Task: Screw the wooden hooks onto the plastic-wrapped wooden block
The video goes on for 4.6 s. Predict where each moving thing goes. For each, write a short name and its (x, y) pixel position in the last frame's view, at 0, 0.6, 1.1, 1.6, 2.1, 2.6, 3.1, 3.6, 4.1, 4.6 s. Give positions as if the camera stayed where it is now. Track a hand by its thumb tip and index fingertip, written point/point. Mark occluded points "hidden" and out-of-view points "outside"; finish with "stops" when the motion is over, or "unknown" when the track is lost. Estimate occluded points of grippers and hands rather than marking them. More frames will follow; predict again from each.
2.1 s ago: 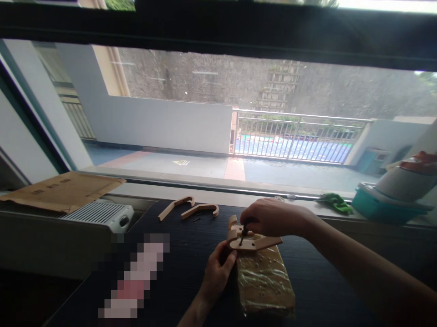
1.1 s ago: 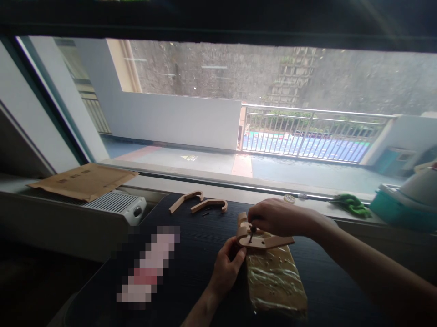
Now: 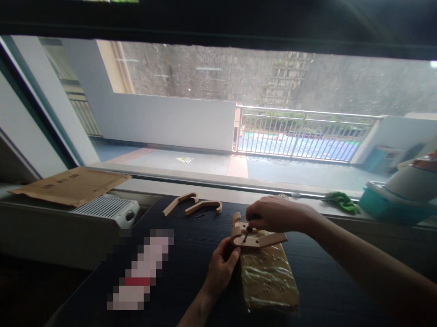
right hand: (253, 224)/(253, 227) (250, 223)/(248, 228) (250, 222)/(246, 227) (251, 222)/(249, 225) (246, 216)/(249, 222) (249, 217)/(250, 223) (255, 220)/(253, 224) stops

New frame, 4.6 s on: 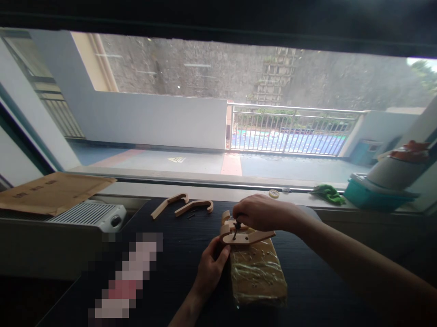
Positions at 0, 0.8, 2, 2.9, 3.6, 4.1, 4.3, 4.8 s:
right hand: (241, 218)/(239, 224) (234, 221)/(238, 226) (241, 222)/(234, 225) (237, 218)/(237, 224) (238, 220)/(236, 225) (237, 220)/(239, 224) (237, 221)/(237, 228) (233, 215)/(237, 219)

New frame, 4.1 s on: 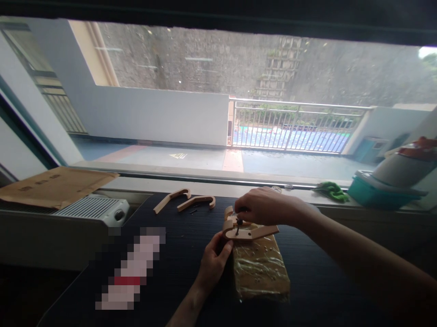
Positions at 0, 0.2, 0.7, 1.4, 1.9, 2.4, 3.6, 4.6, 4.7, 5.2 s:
plastic-wrapped wooden block with hooks attached: (259, 260) (259, 260) (259, 259) (259, 260) (259, 259) (259, 259) (259, 259) (265, 276) (268, 278) (254, 277)
black-handled screwdriver: (239, 222) (238, 223) (239, 220) (239, 220) (239, 220) (239, 220) (240, 219) (291, 276) (294, 272) (286, 272)
left hand: (233, 241)/(233, 234) (233, 241)/(233, 234) (233, 241)/(233, 234) (232, 241)/(233, 234) (232, 241)/(233, 234) (232, 242)/(233, 234) (230, 240)/(226, 228) (220, 215)/(226, 225) (220, 229)/(223, 235) (236, 288)/(218, 248)
right hand: (240, 215)/(242, 219) (240, 217)/(241, 223) (236, 211)/(240, 214) (237, 209)/(241, 214) (240, 213)/(237, 218) (236, 214)/(234, 212) (239, 211)/(238, 214) (313, 281)/(297, 274) (312, 281)/(300, 270) (297, 289)/(289, 267)

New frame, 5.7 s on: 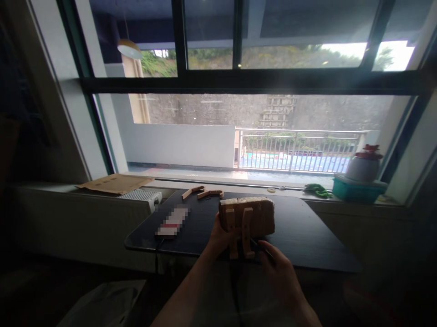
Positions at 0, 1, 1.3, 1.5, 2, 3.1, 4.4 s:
right hand: (262, 253)/(259, 243) (261, 258)/(253, 249) (265, 262)/(252, 250) (263, 260)/(252, 249) (258, 258)/(250, 251) (266, 254)/(262, 246) (261, 255)/(255, 247)

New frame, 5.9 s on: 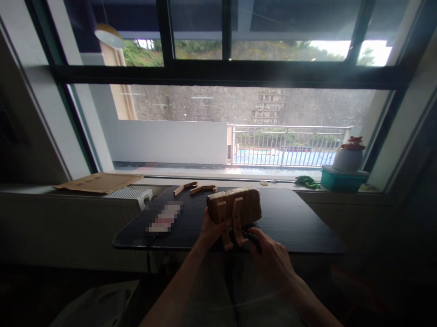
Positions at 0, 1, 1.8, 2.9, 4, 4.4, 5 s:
black-handled screwdriver: (251, 236) (249, 226) (252, 239) (252, 239) (249, 232) (246, 233) (242, 232)
left hand: (230, 221)/(217, 208) (237, 204)/(241, 192) (240, 208)/(239, 192) (237, 207)/(239, 193) (233, 202)/(224, 194) stops
right hand: (255, 246)/(249, 233) (252, 229)/(248, 223) (259, 248)/(253, 238) (257, 248)/(252, 239) (254, 238)/(248, 232) (250, 238)/(246, 234) (257, 241)/(242, 232)

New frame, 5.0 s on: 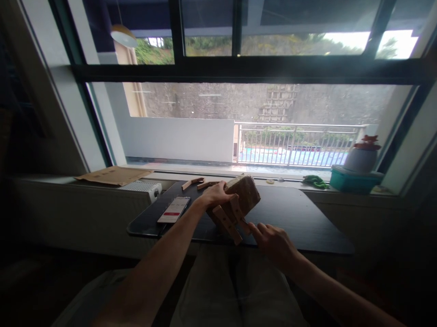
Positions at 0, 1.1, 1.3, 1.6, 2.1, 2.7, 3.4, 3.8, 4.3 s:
right hand: (262, 235)/(248, 226) (254, 230)/(250, 224) (260, 230)/(251, 229) (255, 229)/(252, 228) (264, 227)/(255, 230) (256, 229)/(253, 227) (255, 228)/(253, 225) (263, 227)/(256, 231) (259, 233)/(253, 226)

